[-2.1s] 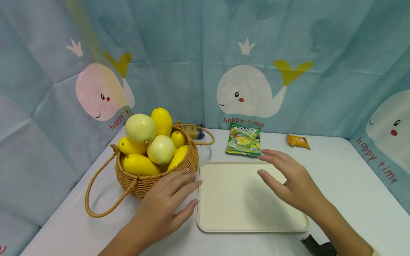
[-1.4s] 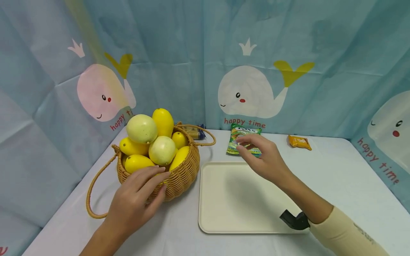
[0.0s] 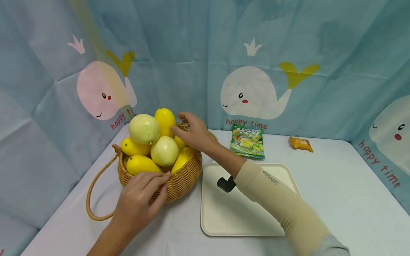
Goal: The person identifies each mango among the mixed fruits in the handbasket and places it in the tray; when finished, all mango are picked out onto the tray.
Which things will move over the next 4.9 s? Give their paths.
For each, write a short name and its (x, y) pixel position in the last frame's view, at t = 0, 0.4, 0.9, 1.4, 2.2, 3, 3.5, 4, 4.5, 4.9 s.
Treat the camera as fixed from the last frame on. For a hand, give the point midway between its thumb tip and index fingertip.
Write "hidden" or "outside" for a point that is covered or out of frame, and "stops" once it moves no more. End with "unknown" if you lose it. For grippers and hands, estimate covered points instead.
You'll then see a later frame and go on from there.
yellow mango: (165, 122) (166, 122) (168, 120) (172, 119) (185, 112) (212, 131) (229, 150) (214, 173) (210, 175) (211, 175)
right hand: (169, 121) (162, 119) (163, 117) (168, 111) (185, 102) (217, 118) (232, 139) (215, 163) (211, 165) (214, 161)

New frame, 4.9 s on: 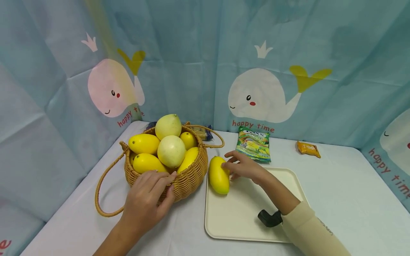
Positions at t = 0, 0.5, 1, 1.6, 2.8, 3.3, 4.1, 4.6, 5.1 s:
yellow mango: (149, 164) (149, 164) (149, 164) (149, 164) (146, 163) (145, 160) (170, 133) (174, 150) (179, 148)
right hand: (220, 163) (222, 160) (210, 152) (154, 160) (143, 166) (143, 162) (172, 116) (168, 132) (177, 140)

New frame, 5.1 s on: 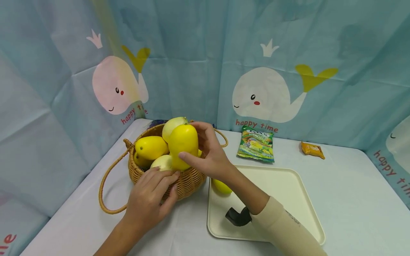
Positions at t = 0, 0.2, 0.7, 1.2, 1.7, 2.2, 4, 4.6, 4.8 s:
yellow mango: (183, 146) (187, 145) (203, 141) (218, 146) (233, 146) (241, 153) (241, 174) stops
right hand: (181, 139) (186, 137) (202, 132) (217, 137) (233, 137) (240, 142) (239, 163) stops

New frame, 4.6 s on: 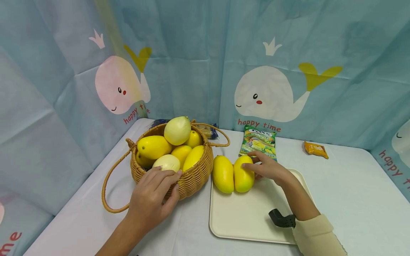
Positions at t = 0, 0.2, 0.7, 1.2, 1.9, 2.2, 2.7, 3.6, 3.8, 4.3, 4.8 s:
yellow mango: (154, 146) (154, 146) (154, 146) (154, 146) (154, 146) (151, 144) (151, 143) (174, 128) (177, 132) (188, 136) (198, 138)
right hand: (242, 161) (243, 160) (243, 152) (223, 143) (158, 143) (147, 146) (144, 146) (175, 118) (179, 118) (189, 119) (196, 124)

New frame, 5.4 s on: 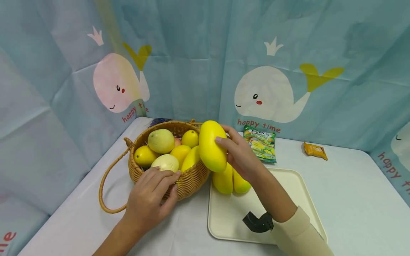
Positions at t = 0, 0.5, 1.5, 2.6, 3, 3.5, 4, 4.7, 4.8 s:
yellow mango: (213, 146) (238, 153) (267, 170) (265, 177) (267, 178) (264, 177) stops
right hand: (212, 132) (237, 139) (266, 160) (262, 168) stops

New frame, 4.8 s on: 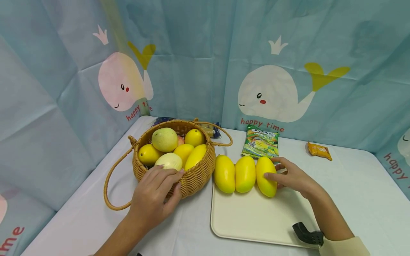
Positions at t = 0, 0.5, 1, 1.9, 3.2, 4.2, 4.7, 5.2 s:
yellow mango: (267, 176) (266, 166) stops
yellow mango: (195, 138) (195, 138) (195, 138) (192, 138) (186, 131) (198, 128) (212, 130) (223, 139)
right hand: (265, 169) (268, 163) (235, 147) (190, 138) (178, 129) (197, 119) (215, 118) (226, 123)

